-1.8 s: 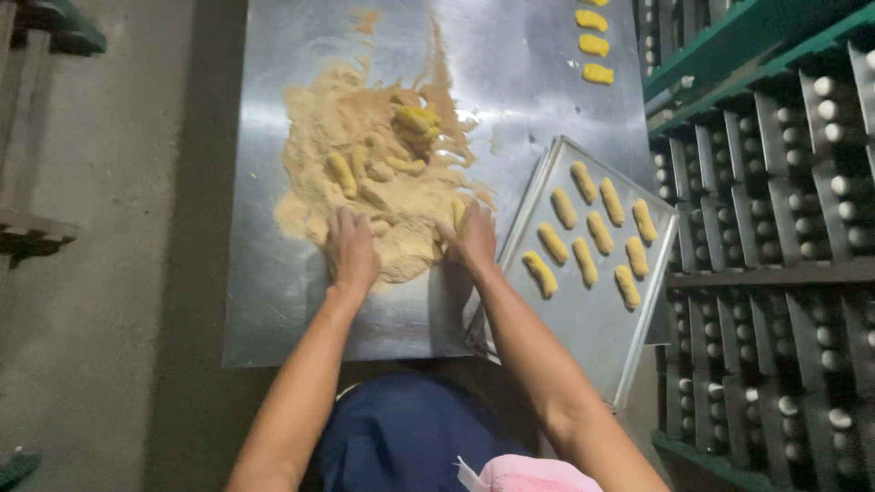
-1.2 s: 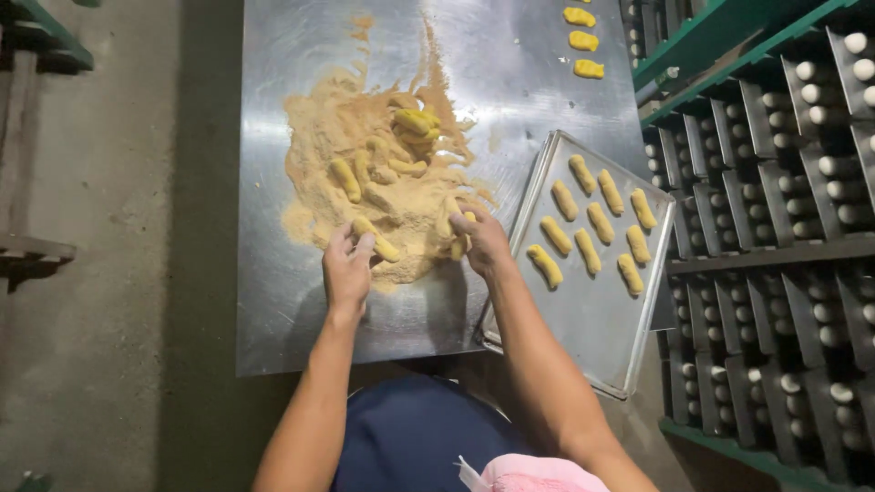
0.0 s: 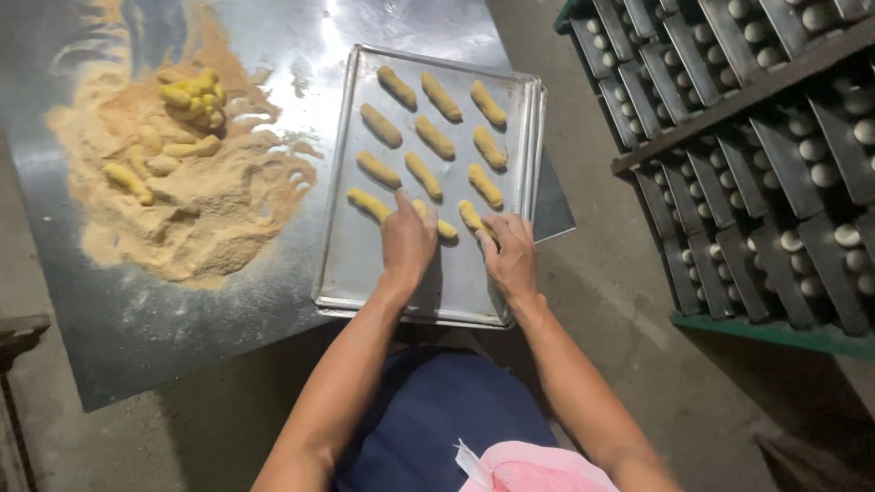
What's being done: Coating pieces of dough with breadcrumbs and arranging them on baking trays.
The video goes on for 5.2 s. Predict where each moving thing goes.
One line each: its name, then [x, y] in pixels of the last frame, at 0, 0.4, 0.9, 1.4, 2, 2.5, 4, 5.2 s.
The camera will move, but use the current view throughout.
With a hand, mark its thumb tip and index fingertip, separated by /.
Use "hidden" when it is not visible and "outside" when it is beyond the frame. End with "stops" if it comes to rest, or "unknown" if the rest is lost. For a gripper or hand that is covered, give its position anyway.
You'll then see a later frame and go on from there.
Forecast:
crumb-coated dough roll: [399, 242] [383, 248] [363, 255] [367, 267] stops
crumb-coated dough roll: [129, 182] [129, 182] [129, 182] [129, 182] [96, 170] [162, 209] [416, 274] [416, 274]
crumb-coated dough roll: hidden hidden hidden hidden hidden [281, 188] hidden [473, 297]
left hand: [433, 209]/[404, 194] [281, 238]/[273, 223] [156, 308]/[151, 296] [144, 205]/[139, 199] [85, 157]/[73, 155] [155, 196]/[155, 188] [385, 239]/[374, 195] [415, 155]/[399, 115]
right hand: [479, 235]/[483, 220] [444, 250]/[438, 226] [342, 263]/[346, 248] [195, 181]/[190, 172] [224, 159]/[233, 149] [256, 198]/[258, 171] [434, 241]/[451, 204] [419, 174]/[424, 134]

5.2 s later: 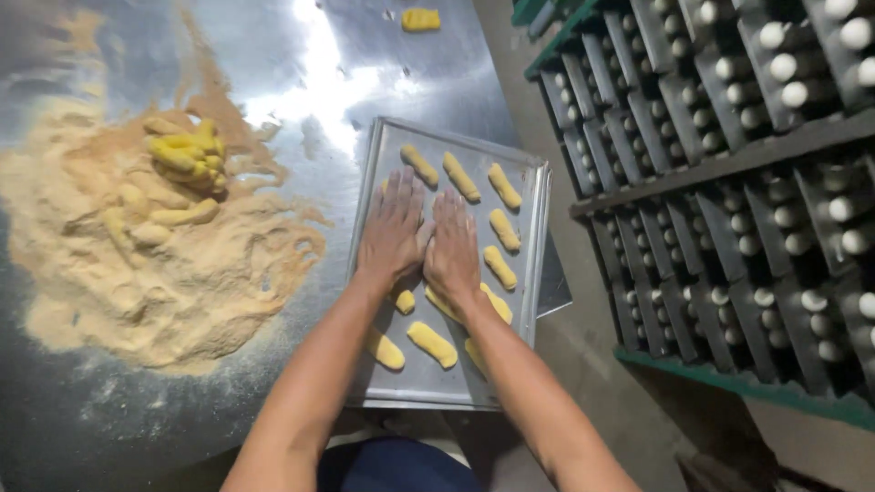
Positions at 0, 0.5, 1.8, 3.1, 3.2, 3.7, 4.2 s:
metal baking tray: [448, 267] [448, 267] [448, 267] [448, 267] [448, 267] [448, 267] [414, 258]
left hand: [431, 222]/[415, 179] [429, 207]/[410, 162] [432, 184]/[422, 147] outside/[64, 247] outside [117, 412]/[131, 375] [303, 365]/[292, 350]
right hand: [432, 238]/[439, 198] [467, 232]/[483, 199] [433, 195]/[445, 160] [144, 298]/[145, 268] [113, 316]/[125, 268] [419, 367]/[427, 333] [495, 377]/[502, 362]

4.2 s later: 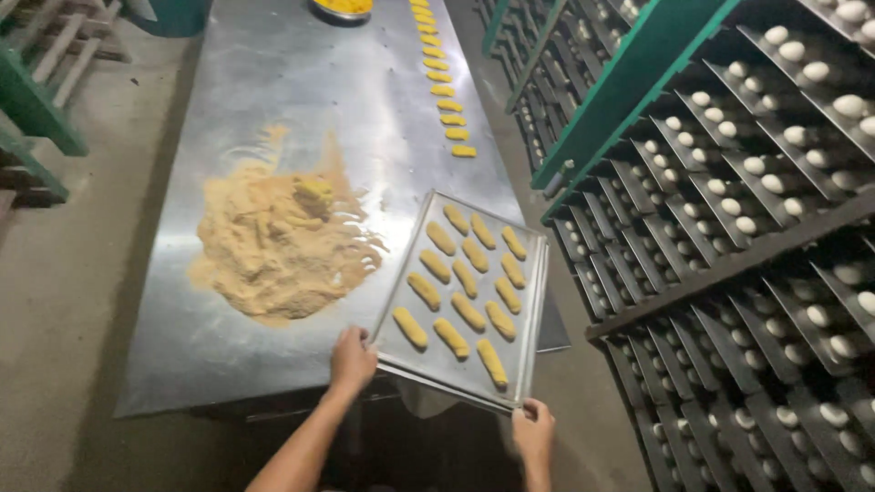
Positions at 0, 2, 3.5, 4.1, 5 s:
metal baking tray: [462, 297] [128, 312] hidden hidden hidden
left hand: [370, 348]/[364, 335] outside unknown
right hand: [520, 412]/[528, 403] [330, 285]/[322, 264] unknown

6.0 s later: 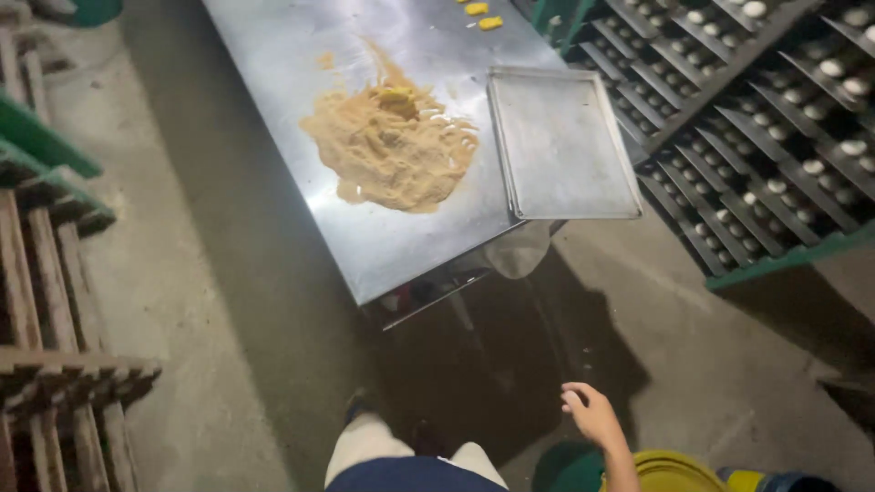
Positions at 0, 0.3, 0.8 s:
left hand: [302, 465]/[299, 451] [345, 318]/[342, 308] [353, 204]/[313, 188]
right hand: [563, 391]/[559, 384] [547, 344]/[541, 337] [475, 182]/[473, 179]

